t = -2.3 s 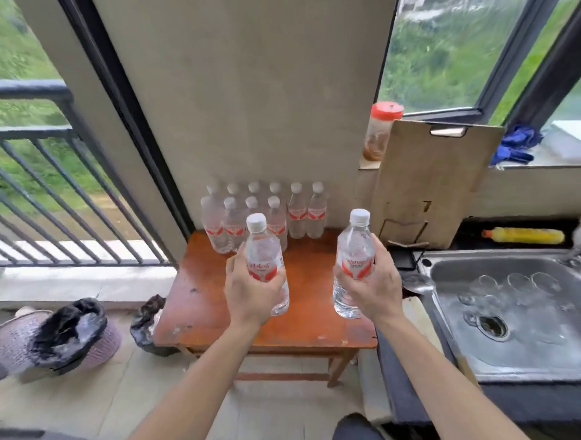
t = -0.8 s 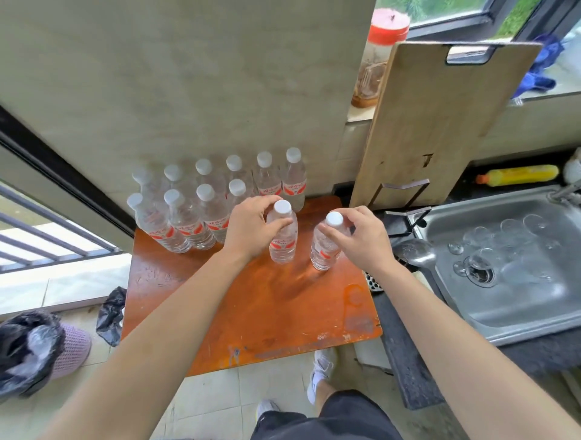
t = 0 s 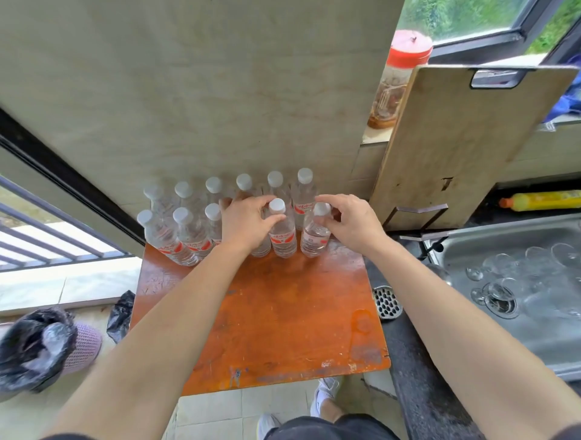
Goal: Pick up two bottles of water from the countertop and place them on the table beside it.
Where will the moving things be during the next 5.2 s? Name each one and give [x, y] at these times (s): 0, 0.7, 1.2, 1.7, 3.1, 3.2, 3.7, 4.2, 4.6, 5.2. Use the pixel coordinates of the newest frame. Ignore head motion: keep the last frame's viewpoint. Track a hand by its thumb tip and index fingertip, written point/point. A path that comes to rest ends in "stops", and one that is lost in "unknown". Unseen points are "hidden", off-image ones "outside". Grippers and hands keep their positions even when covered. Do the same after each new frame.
clear water bottle with red label: [281, 231] [282, 234] [281, 233] [283, 229] [312, 273] [312, 273] hidden hidden hidden hidden
left hand: [285, 211]/[275, 196] [285, 214]/[274, 196] [284, 213]/[273, 194] [287, 211]/[276, 193] outside unknown
right hand: [317, 216]/[317, 198] [322, 202]/[313, 188] [313, 206]/[312, 189] [316, 204]/[310, 190] unknown

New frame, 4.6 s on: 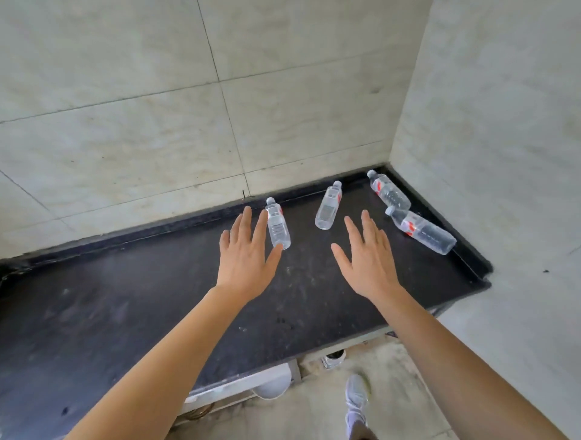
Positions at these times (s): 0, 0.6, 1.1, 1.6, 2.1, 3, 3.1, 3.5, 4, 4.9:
clear water bottle with red label: [278, 224] [278, 224] [276, 218] [277, 238] [273, 268] [243, 202] [227, 176] [81, 216] hidden hidden
clear water bottle with red label: [329, 206] [329, 206] [328, 201] [320, 239] [321, 254] [303, 189] [288, 158] [174, 136] hidden hidden
left hand: [279, 242]/[260, 212] [294, 222]/[277, 210] [290, 234]/[276, 218] [287, 254]/[271, 236] [277, 285]/[262, 269] [252, 194]/[231, 193] [239, 166]/[212, 167] [122, 201]/[14, 213] unknown
right hand: [336, 245]/[350, 218] [335, 210]/[342, 195] [317, 206]/[337, 206] [327, 259]/[338, 238] [318, 275]/[336, 261] [293, 190]/[305, 181] [278, 161]/[290, 155] [163, 149]/[168, 125] unknown

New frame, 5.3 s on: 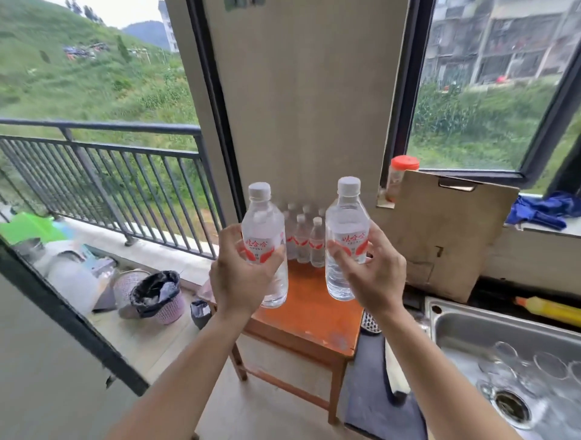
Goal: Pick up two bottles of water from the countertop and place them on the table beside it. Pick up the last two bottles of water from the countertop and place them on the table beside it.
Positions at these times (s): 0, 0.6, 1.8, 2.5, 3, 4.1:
clear water bottle with red label: [265, 247] [241, 210] [241, 225] [243, 223] [243, 221] hidden
clear water bottle with red label: [346, 240] [283, 214] [264, 233] [253, 223] [253, 224] hidden
left hand: [283, 248]/[248, 227] [253, 218]/[243, 209] [250, 228]/[244, 219] [253, 219]/[254, 216] [247, 198]/[250, 196] outside
right hand: [333, 240]/[356, 215] [281, 219]/[301, 215] [259, 238]/[281, 231] [258, 215]/[262, 225] [275, 203]/[283, 202] unknown

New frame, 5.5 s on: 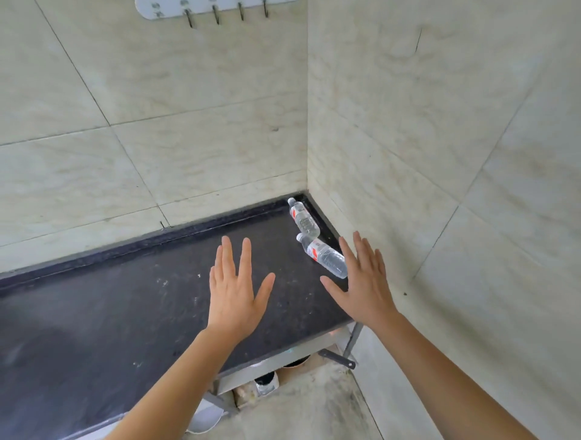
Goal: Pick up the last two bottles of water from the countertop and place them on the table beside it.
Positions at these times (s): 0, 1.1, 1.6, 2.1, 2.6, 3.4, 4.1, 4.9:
clear water bottle with red label: [324, 256] [316, 248] [266, 241] [268, 244] [256, 254] [250, 263] [236, 272] [217, 264]
clear water bottle with red label: [304, 219] [304, 219] [304, 219] [301, 218] [281, 243] [287, 251] [289, 260] [279, 256]
left hand: [270, 274]/[246, 239] [279, 267]/[273, 265] [248, 245]/[242, 248] [283, 238]/[248, 239] [258, 254]/[239, 251] [259, 268]/[243, 260] [247, 265]/[210, 260] [226, 263]/[213, 263]
right hand: [324, 276]/[343, 239] [329, 268]/[331, 249] [272, 253]/[277, 241] [302, 234]/[308, 219] [288, 264]/[285, 253] [290, 268]/[293, 251] [278, 259]/[292, 251] [266, 253]/[279, 242]

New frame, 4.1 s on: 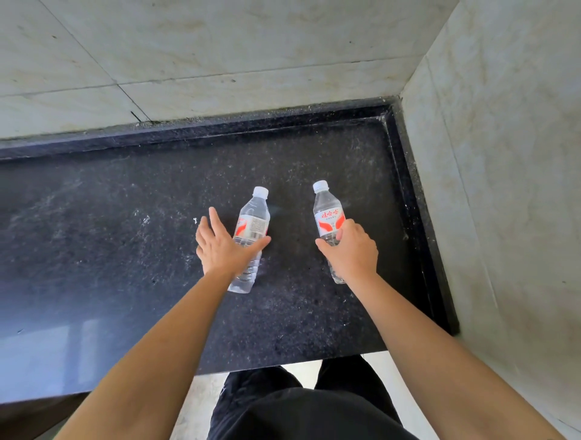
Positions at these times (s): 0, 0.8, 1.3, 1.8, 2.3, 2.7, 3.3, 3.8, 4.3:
clear water bottle with red label: [249, 239] [219, 232] [48, 267] hidden hidden hidden hidden hidden hidden
clear water bottle with red label: [332, 231] [319, 236] [235, 183] outside hidden hidden hidden hidden hidden
left hand: [268, 236]/[210, 210] [234, 237]/[213, 228] [88, 258]/[12, 248] unknown
right hand: [318, 237]/[344, 224] [302, 240]/[328, 217] [217, 208]/[242, 148] unknown

